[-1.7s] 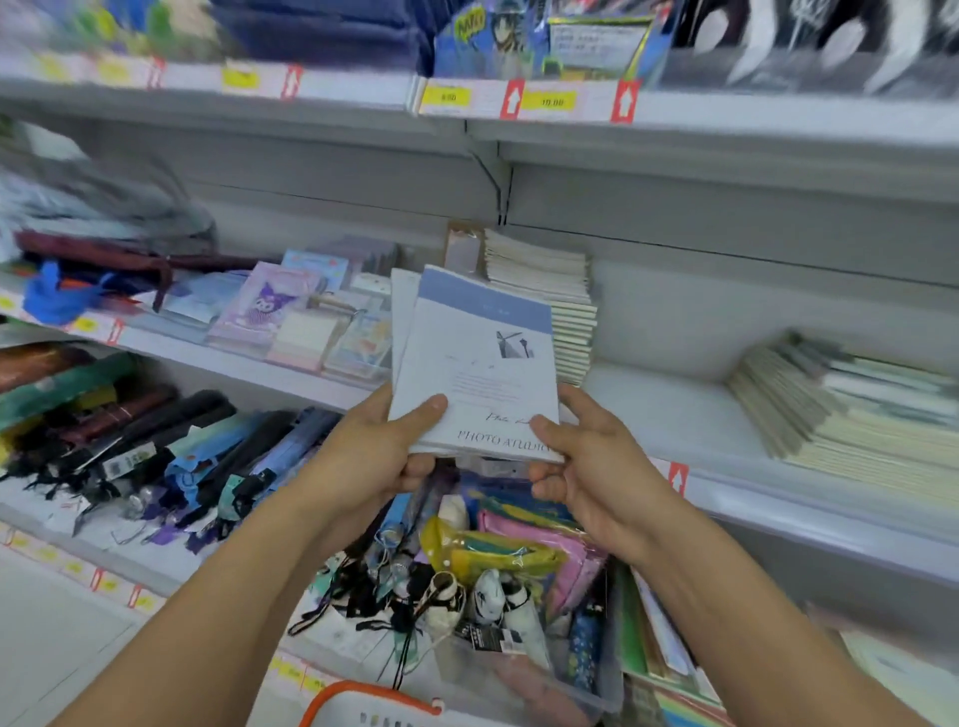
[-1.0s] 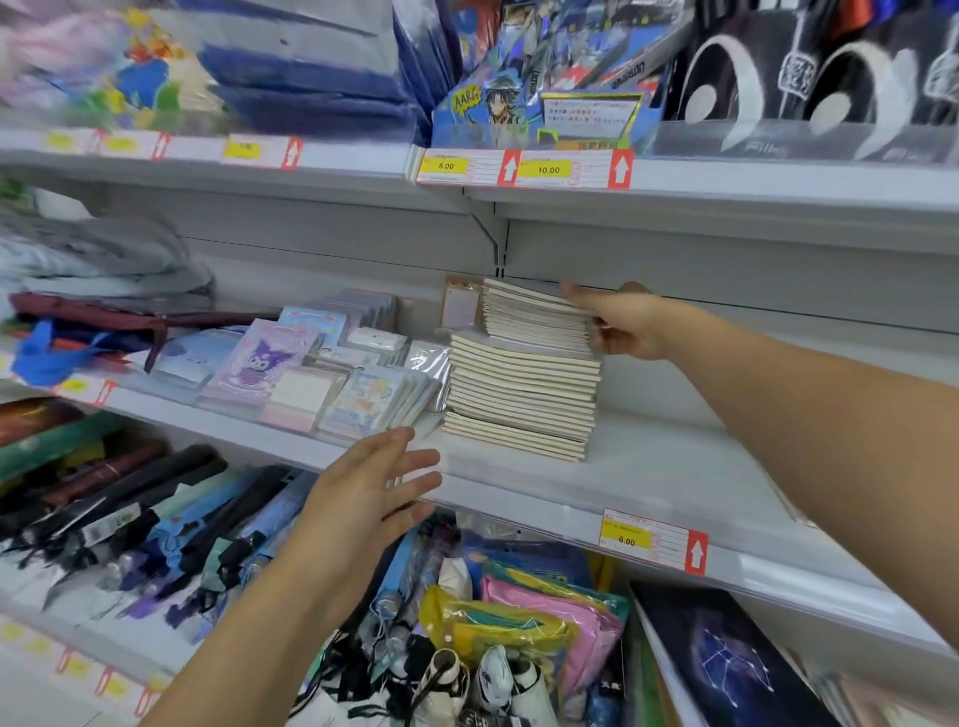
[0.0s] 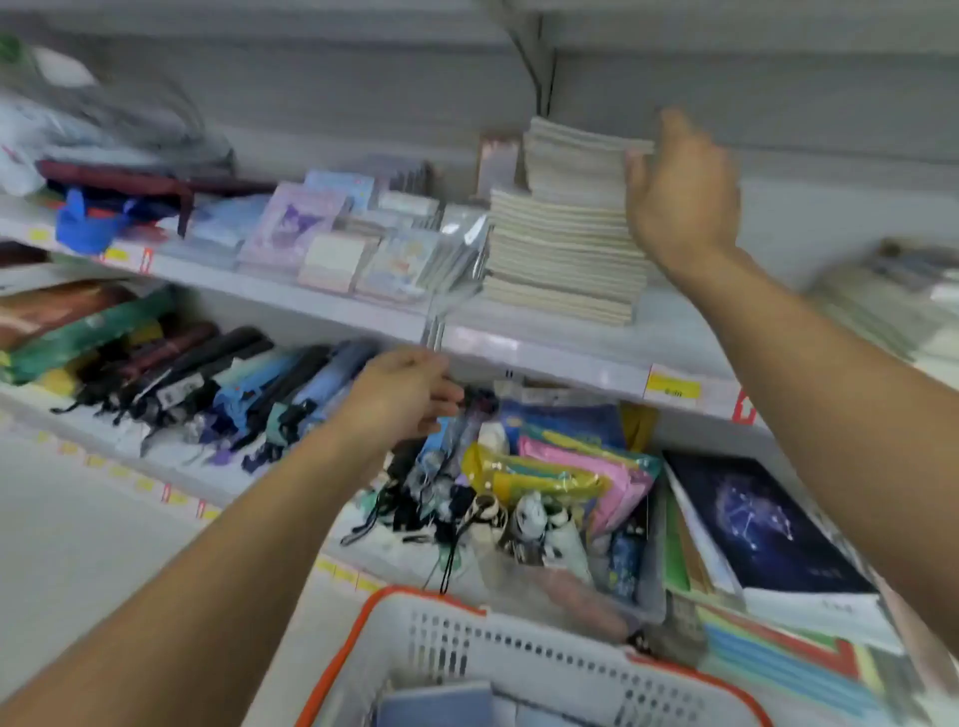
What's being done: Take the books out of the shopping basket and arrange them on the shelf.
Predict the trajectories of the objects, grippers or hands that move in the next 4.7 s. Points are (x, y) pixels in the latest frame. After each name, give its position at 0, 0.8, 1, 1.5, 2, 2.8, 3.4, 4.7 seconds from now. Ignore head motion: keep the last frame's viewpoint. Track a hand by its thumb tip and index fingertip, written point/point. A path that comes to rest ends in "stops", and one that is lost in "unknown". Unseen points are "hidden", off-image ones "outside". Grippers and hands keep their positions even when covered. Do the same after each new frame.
white notebook with blue band: (435, 709) (435, 709) outside outside (445, 612) (379, 613) (364, 587) (621, 97)
purple notebook: hidden outside outside outside outside outside (504, 625) (652, 35)
left hand: (441, 360)/(450, 374) (396, 603)/(377, 601) (406, 603)/(389, 600) (417, 603)/(399, 598) (448, 569)/(420, 588) (390, 568)/(370, 556) (382, 532)/(344, 541) (476, 112)/(481, 135)
right hand: (640, 150)/(657, 132) outside outside outside (509, 608)/(499, 592) outside (551, 637)/(526, 605) (679, 96)/(671, 86)

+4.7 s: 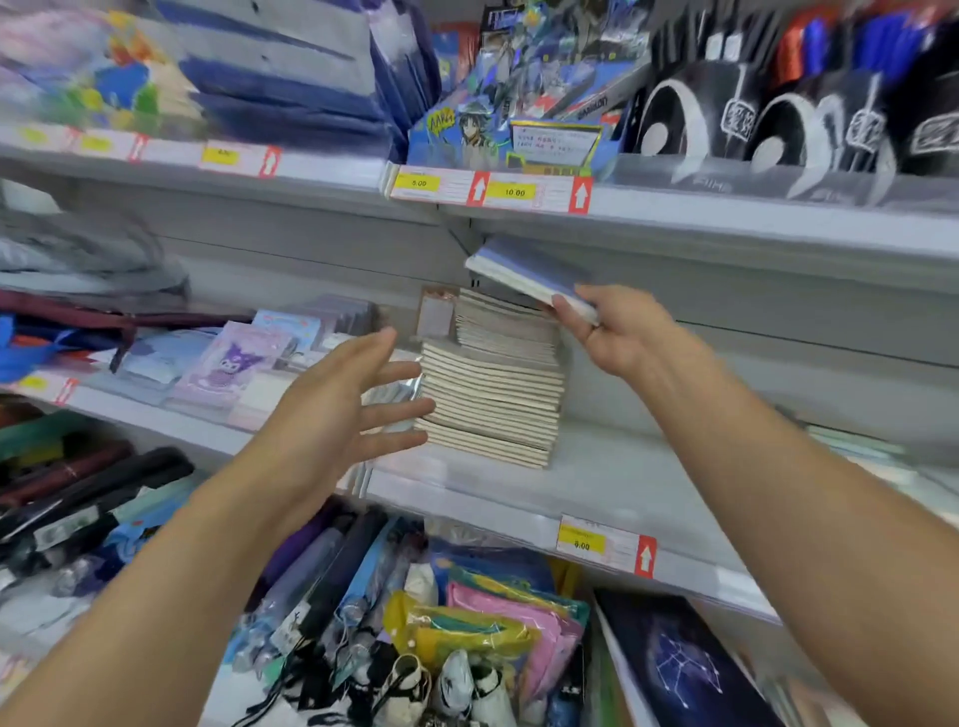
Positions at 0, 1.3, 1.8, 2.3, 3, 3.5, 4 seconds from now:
purple notebook: (535, 271) hidden hidden hidden (507, 319) hidden hidden
white notebook with lavender frame: outside outside outside outside (458, 455) (502, 289) (512, 288)
right hand: (566, 300)/(561, 291) outside outside outside (488, 553)/(491, 505) (533, 304)/(536, 302) (557, 319)/(563, 340)

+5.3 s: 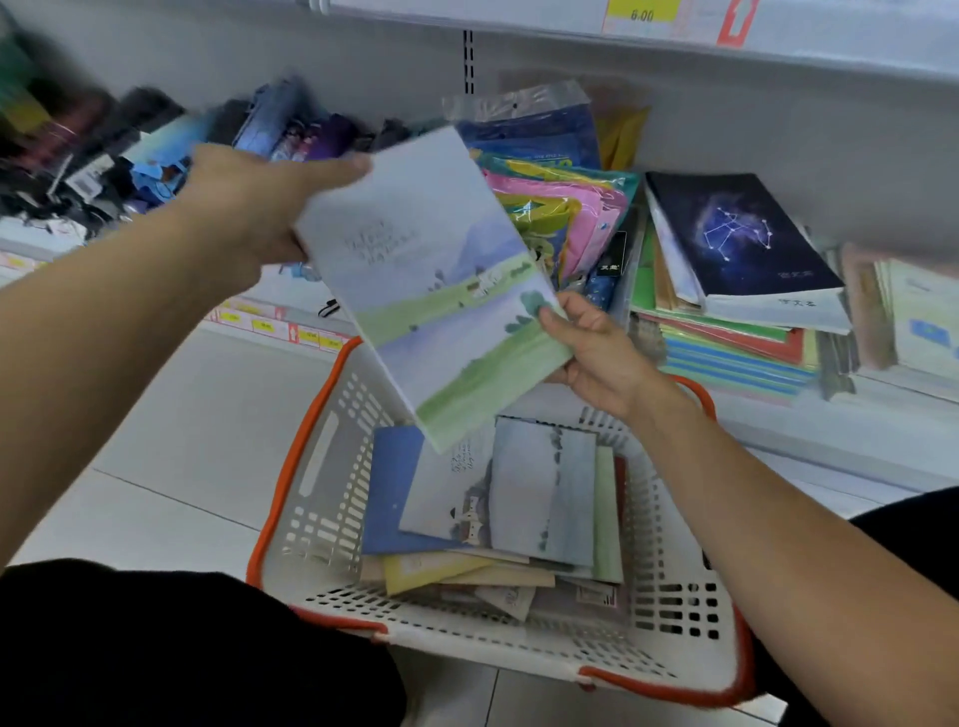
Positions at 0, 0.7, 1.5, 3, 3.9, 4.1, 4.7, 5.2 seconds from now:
green and lilac landscape notebook: (435, 285) (363, 272) (307, 172) outside outside outside hidden hidden
pale blue landscape notebook: (502, 487) (498, 480) (499, 95) outside outside stops
blue and yellow astronaut notebook: (393, 492) (393, 492) (393, 492) (393, 492) (393, 492) (393, 492) (456, 496) (413, 279)
left hand: (378, 151)/(330, 188) (376, 226)/(339, 206) outside/(336, 34) outside outside (531, 279)/(516, 282) (472, 478)/(450, 444) (473, 312)/(502, 411)
right hand: (535, 316)/(534, 312) (543, 434)/(551, 424) (612, 165)/(585, 153) outside outside (558, 232)/(568, 242) (491, 493)/(522, 486) (517, 313)/(498, 306)

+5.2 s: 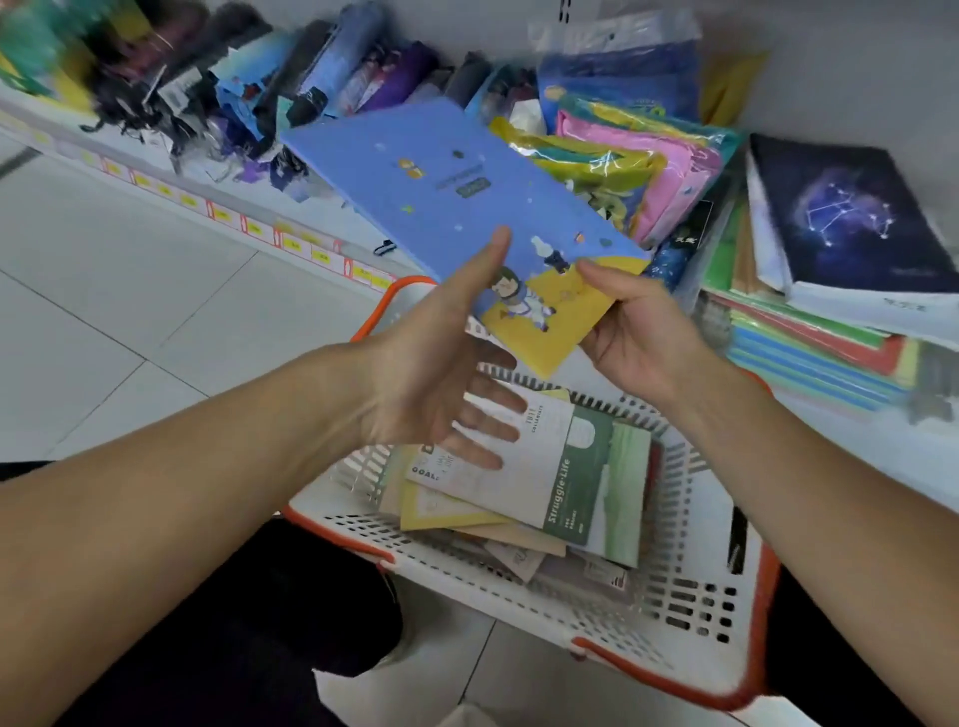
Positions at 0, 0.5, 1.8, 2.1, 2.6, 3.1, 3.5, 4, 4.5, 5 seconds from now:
blue and yellow astronaut notebook: (468, 217) (414, 213) outside outside outside hidden hidden hidden hidden hidden
white and green DREAM notebook: (512, 462) (496, 455) outside hidden outside outside outside stops
yellow cartoon notebook: (442, 510) (442, 510) (442, 510) (442, 510) (442, 510) (442, 510) (442, 510) (479, 460) (478, 258) (401, 139)
green and lilac landscape notebook: (625, 495) (625, 495) (625, 495) (625, 495) (625, 495) (625, 495) (625, 495) (625, 495) (625, 495) (541, 472)
left hand: (523, 253)/(538, 369) (431, 254)/(426, 237) outside outside outside outside outside (439, 310)/(424, 287) (462, 311)/(350, 387) (402, 184)/(395, 189)
right hand: (573, 267)/(553, 258) (555, 444)/(568, 449) (641, 21)/outside outside outside outside outside (508, 461)/(571, 441) (575, 256)/(567, 237) (561, 479)/(613, 430)

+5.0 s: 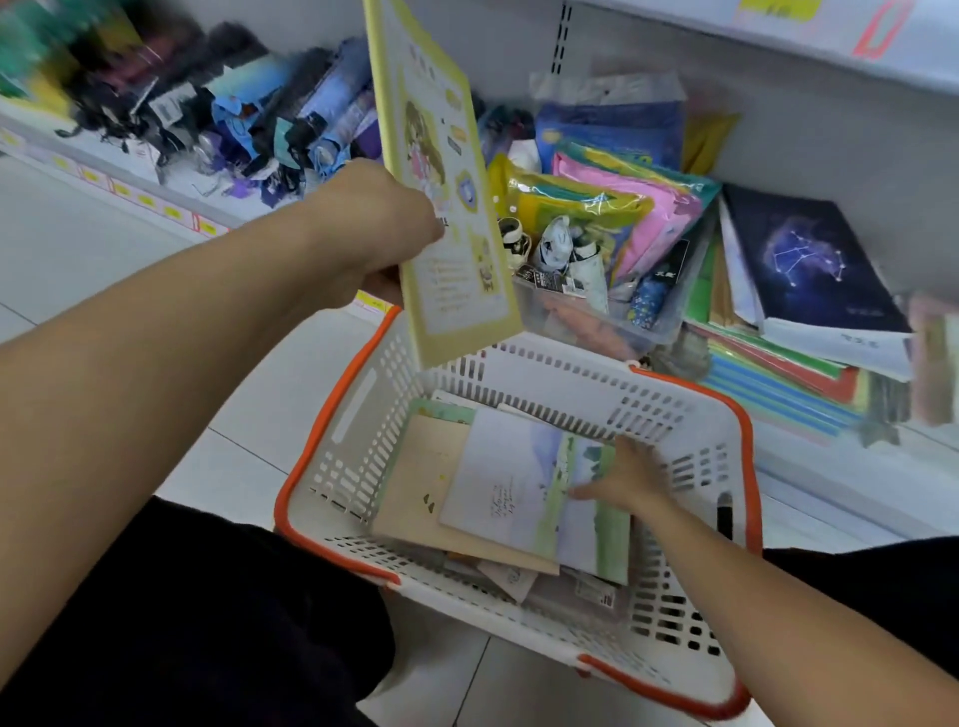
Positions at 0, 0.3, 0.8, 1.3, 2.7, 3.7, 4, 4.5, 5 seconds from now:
yellow cartoon notebook: (442, 180) (447, 203) (412, 177) outside outside hidden hidden hidden hidden
green and lilac landscape notebook: (536, 492) (532, 494) (558, 427) (499, 82) outside hidden hidden hidden hidden
cream notebook with tree drawing: (427, 487) (427, 487) (427, 487) (427, 487) (427, 487) (427, 487) (453, 496) (479, 279) (380, 264)
Passcare illustrated notebook: hidden hidden (594, 476) (594, 476) (594, 476) (594, 476) (594, 476) (594, 476) (534, 497)
left hand: (435, 218)/(427, 222) (437, 228)/(431, 225) (404, 221)/(401, 216) (376, 38)/(433, 61) outside (441, 327)/(422, 302) (433, 365)/(418, 337) (455, 277)/(358, 303) (377, 245)/(361, 237)
right hand: (556, 498)/(601, 451) (568, 500)/(605, 451) (594, 372)/(579, 358) (642, 110)/(600, 105) outside (487, 516)/(522, 432) (495, 504)/(528, 450) (564, 305)/(551, 287) (522, 521)/(540, 424)

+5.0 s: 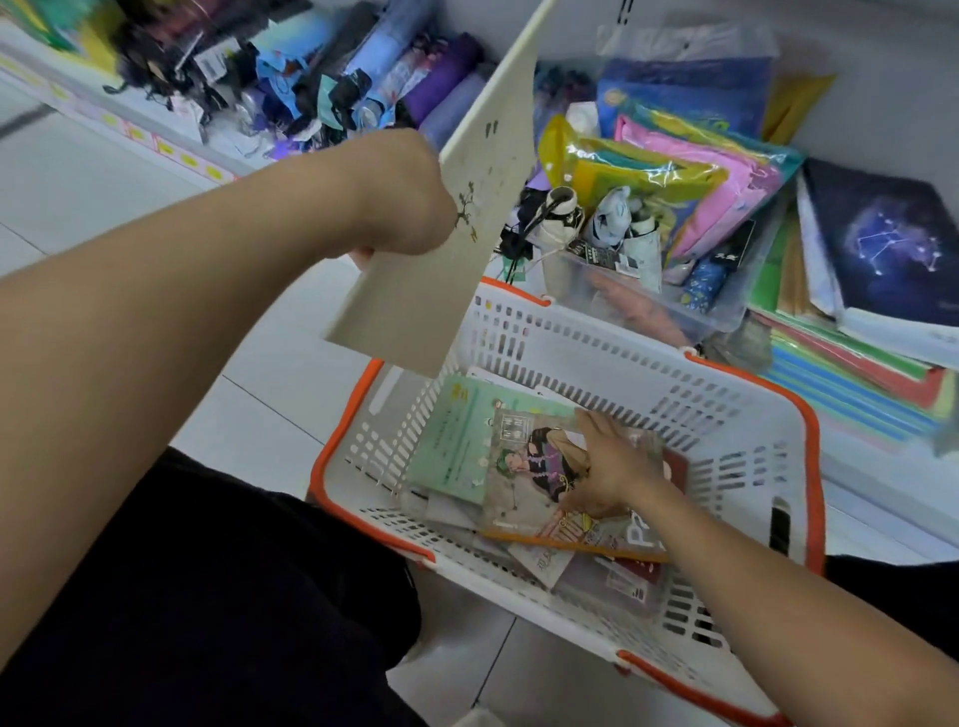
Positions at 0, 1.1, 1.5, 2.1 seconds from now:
cream notebook with tree drawing: (450, 217) (345, 125) hidden outside
Passcare illustrated notebook: (569, 483) (512, 179) outside outside
left hand: (435, 203)/(418, 194) outside/(488, 111) outside outside
right hand: (556, 507)/(579, 409) (613, 181)/(605, 167) outside outside

